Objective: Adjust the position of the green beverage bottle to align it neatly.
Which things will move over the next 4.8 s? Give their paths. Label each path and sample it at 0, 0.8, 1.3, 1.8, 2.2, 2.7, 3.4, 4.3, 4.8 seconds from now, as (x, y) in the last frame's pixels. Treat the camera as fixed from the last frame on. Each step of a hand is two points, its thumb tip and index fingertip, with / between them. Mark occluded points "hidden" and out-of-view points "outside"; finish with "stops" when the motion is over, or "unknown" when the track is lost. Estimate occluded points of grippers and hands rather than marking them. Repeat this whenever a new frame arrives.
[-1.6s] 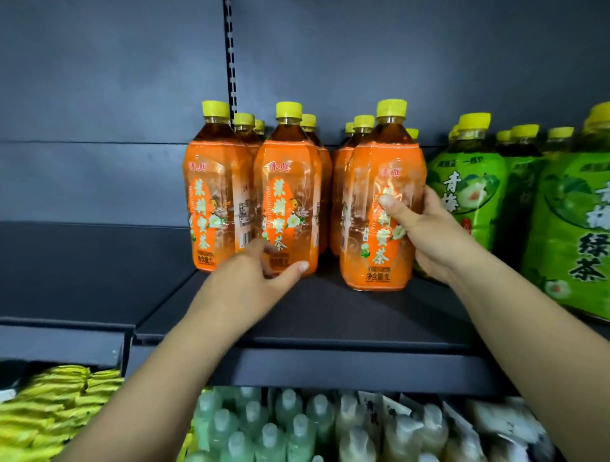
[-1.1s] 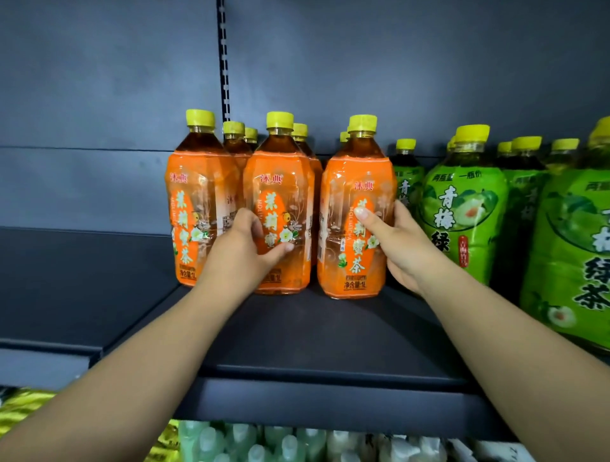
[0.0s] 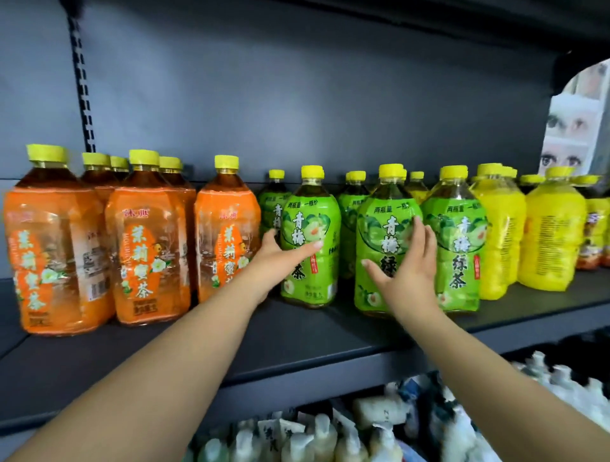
green plum tea bottle: (311, 243) (295, 257) (195, 264) (201, 262) (205, 260) (205, 260) (204, 260) (196, 263) (194, 267)
green plum tea bottle: (353, 224) (353, 224) (319, 227) (316, 223) (293, 229) (284, 230) (311, 228) (287, 232) (284, 232)
left hand: (322, 242)/(278, 225) (316, 245)/(246, 224) (229, 262)/(139, 235) (227, 205)/(190, 138) (214, 212)/(201, 168) (209, 221)/(203, 176) (209, 227)/(204, 180) (212, 210)/(180, 161) (247, 164)/(225, 174)
right hand: (364, 257)/(417, 213) (372, 256)/(406, 216) (303, 230)/(331, 240) (294, 238)/(342, 230) (273, 242)/(318, 229) (272, 245)/(308, 225) (294, 243)/(337, 229) (291, 234)/(325, 225) (323, 225)/(363, 226)

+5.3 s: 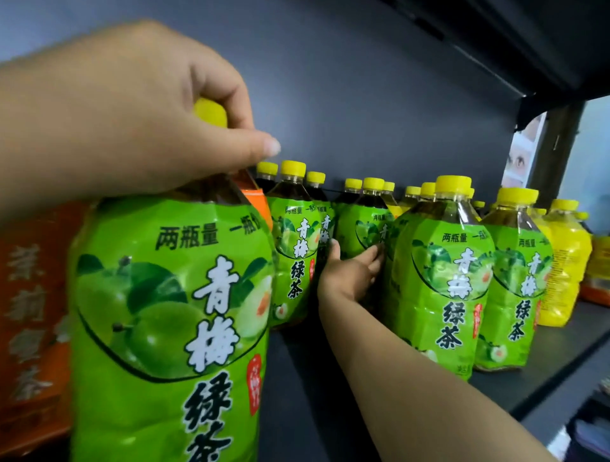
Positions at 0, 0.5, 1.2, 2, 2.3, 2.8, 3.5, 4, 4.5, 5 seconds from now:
green plum tea bottle: hidden hidden hidden hidden (187, 335) (171, 337) stops
green plum tea bottle: (442, 284) (442, 284) (442, 284) (442, 284) (442, 284) (442, 284) (428, 288) (342, 284) stops
green plum tea bottle: (510, 286) (510, 286) (510, 286) (510, 286) (510, 286) (510, 286) (518, 292) (525, 306) (450, 293) (465, 288)
green plum tea bottle: hidden hidden hidden hidden (340, 246) (353, 230) stops
green plum tea bottle: hidden hidden hidden hidden hidden hidden (471, 227) (471, 227) (408, 259) (376, 248)

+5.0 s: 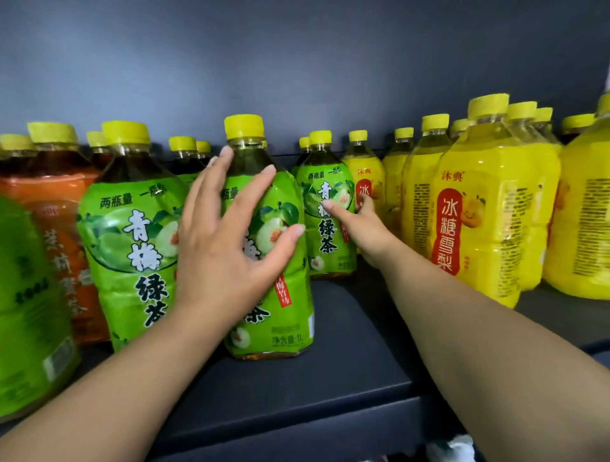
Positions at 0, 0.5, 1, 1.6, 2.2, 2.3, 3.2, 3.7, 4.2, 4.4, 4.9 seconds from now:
green plum tea bottle: (24, 300) (24, 300) (24, 300) (24, 300) (24, 300) (24, 300) outside (155, 255) (175, 240) (185, 236) (188, 238)
green plum tea bottle: (138, 248) (138, 248) (146, 255) (243, 242) (270, 229) stops
green plum tea bottle: (262, 248) (271, 245) (274, 244) (350, 227) (351, 221) stops
green plum tea bottle: (326, 210) (329, 209) (316, 165) stops
left hand: (293, 220)/(266, 161) (272, 213)/(269, 172) (170, 221)/(59, 181) (276, 221)/(190, 186) (296, 224)/(220, 183) (295, 247)/(226, 200) (36, 338)/outside (210, 331)/(93, 289) (223, 289)/(125, 267) (228, 282)/(137, 260) (216, 339)/(182, 316)
right hand: (312, 196)/(351, 192) (336, 167)/(365, 158) (253, 246)/(318, 176) (327, 229)/(367, 183) (327, 232)/(371, 202) (326, 249)/(368, 216) (306, 454)/(329, 335) outside/(326, 336) (299, 424)/(344, 367) (307, 410)/(356, 393) (337, 455)/(334, 338)

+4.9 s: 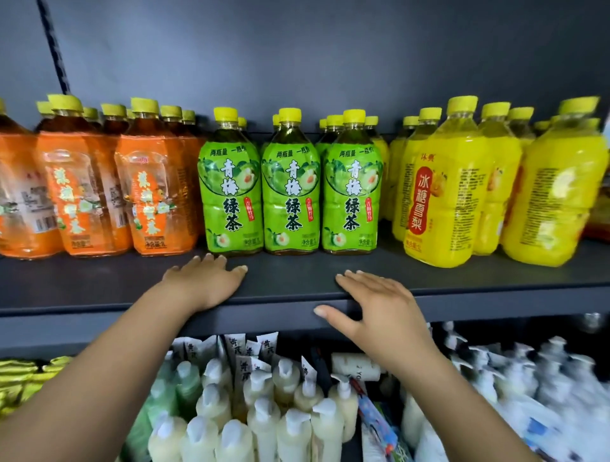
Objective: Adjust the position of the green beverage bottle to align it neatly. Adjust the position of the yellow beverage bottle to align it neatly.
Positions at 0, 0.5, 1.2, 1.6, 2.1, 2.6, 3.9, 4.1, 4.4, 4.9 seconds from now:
yellow pear drink bottle: (450, 191) (450, 191) (531, 202) (560, 197) stops
yellow pear drink bottle: (415, 176) (415, 176) (415, 176) (420, 181) (417, 179) (398, 179) (385, 173) (386, 172) (389, 171) (394, 176)
yellow pear drink bottle: (498, 183) (498, 183) (498, 183) (498, 183) (498, 183) (498, 183) (498, 183) (498, 183) (498, 183) (482, 184)
left hand: (245, 261)/(221, 247) (278, 269)/(272, 275) (411, 173)/(384, 177) (431, 173)/(386, 176) (433, 160)/(379, 164) (417, 165)/(365, 154) (405, 195)/(354, 177) (405, 195)/(355, 177) (409, 186)/(358, 175) (481, 179)/(447, 181)
right hand: (315, 310)/(327, 266) (408, 245)/(429, 214) (556, 211)/(557, 162) (550, 207)/(609, 166) (550, 211)/outside (562, 210)/outside (573, 210)/outside (572, 210)/outside (576, 213)/outside (576, 213)/(609, 178)

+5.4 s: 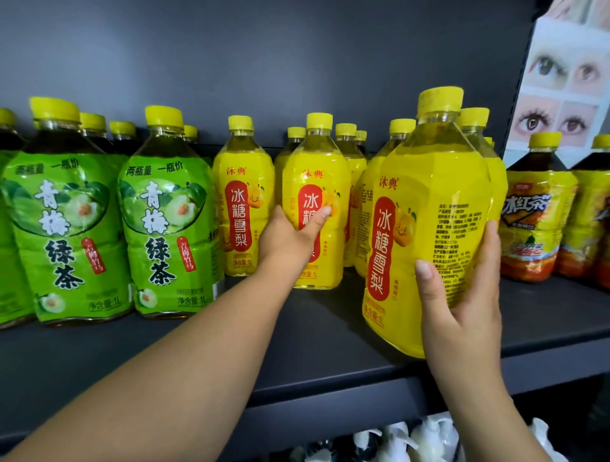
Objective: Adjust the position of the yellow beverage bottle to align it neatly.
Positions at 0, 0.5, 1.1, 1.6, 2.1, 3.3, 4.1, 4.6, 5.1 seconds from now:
yellow pear drink bottle: (431, 236) (432, 236) (351, 227) (259, 222) stops
yellow pear drink bottle: (316, 208) (317, 206) (290, 190) stops
yellow pear drink bottle: (489, 186) (489, 186) (489, 186) (445, 232) (377, 231) (340, 219) stops
yellow pear drink bottle: (379, 195) (379, 195) (379, 195) (379, 195) (405, 210) (529, 219) (531, 217) (528, 216) (533, 216)
yellow pear drink bottle: (353, 191) (353, 191) (353, 191) (353, 191) hidden (378, 199) (367, 192) (377, 196) (378, 200)
left hand: (324, 202)/(294, 208) (326, 199)/(285, 205) (391, 207)/(312, 156) (312, 188)/(230, 124) (421, 190)/(358, 117) (395, 184)/(346, 166) (385, 190)/(343, 169) (385, 179)/(339, 164) (380, 190)/(337, 192)
right hand: (430, 268)/(492, 209) (429, 272)/(489, 210) (397, 252)/(417, 203) (434, 238)/(456, 211) (427, 184)/(438, 177) (531, 157)/(542, 133) (543, 160)/(549, 132) (547, 160)/(551, 133) (569, 162)/(550, 133)

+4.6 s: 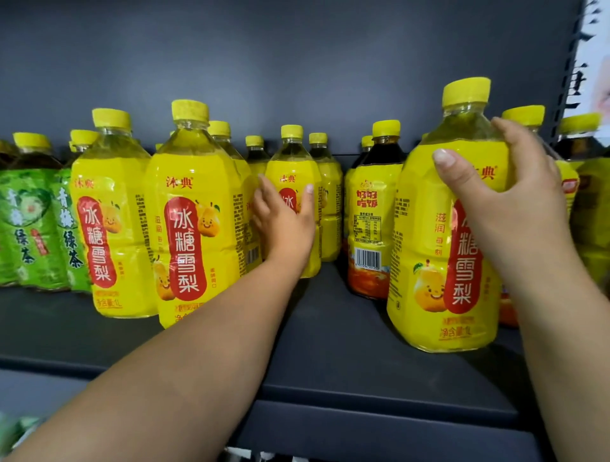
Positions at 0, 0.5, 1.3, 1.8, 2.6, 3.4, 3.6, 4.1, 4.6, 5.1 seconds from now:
yellow pear drink bottle: (116, 224) (116, 224) (116, 224) (116, 224) (116, 224) (116, 224) (116, 224) (116, 224) (118, 223) (158, 219)
yellow pear drink bottle: (243, 195) (243, 195) (243, 195) (243, 195) (243, 195) (238, 202) (243, 200) (179, 199) (179, 199) hidden
yellow pear drink bottle: (195, 224) (195, 224) (195, 224) (195, 224) (268, 229) (279, 227) (292, 230) (290, 225) (261, 228) (228, 226)
yellow pear drink bottle: (452, 229) (451, 227) (449, 230) (439, 232) stops
yellow pear drink bottle: (294, 202) (309, 206) (321, 206) (312, 184) stops
left hand: (308, 183)/(261, 170) (309, 196)/(278, 199) (311, 195)/(291, 199) (295, 133)/(299, 116) (217, 190)/(216, 168) (251, 173)/(209, 165) (261, 174)/(218, 165) (228, 122)/(218, 105) (130, 215)/(66, 179) (167, 218)/(131, 189)
right hand: (438, 148)/(489, 108) (443, 147)/(484, 109) (458, 150)/(494, 113) (419, 167)/(428, 143) (242, 172)/(298, 161) (242, 173)/(321, 158) (262, 178)/(338, 156) (257, 170)/(322, 160) (246, 174)/(294, 161) (213, 176)/(249, 163)

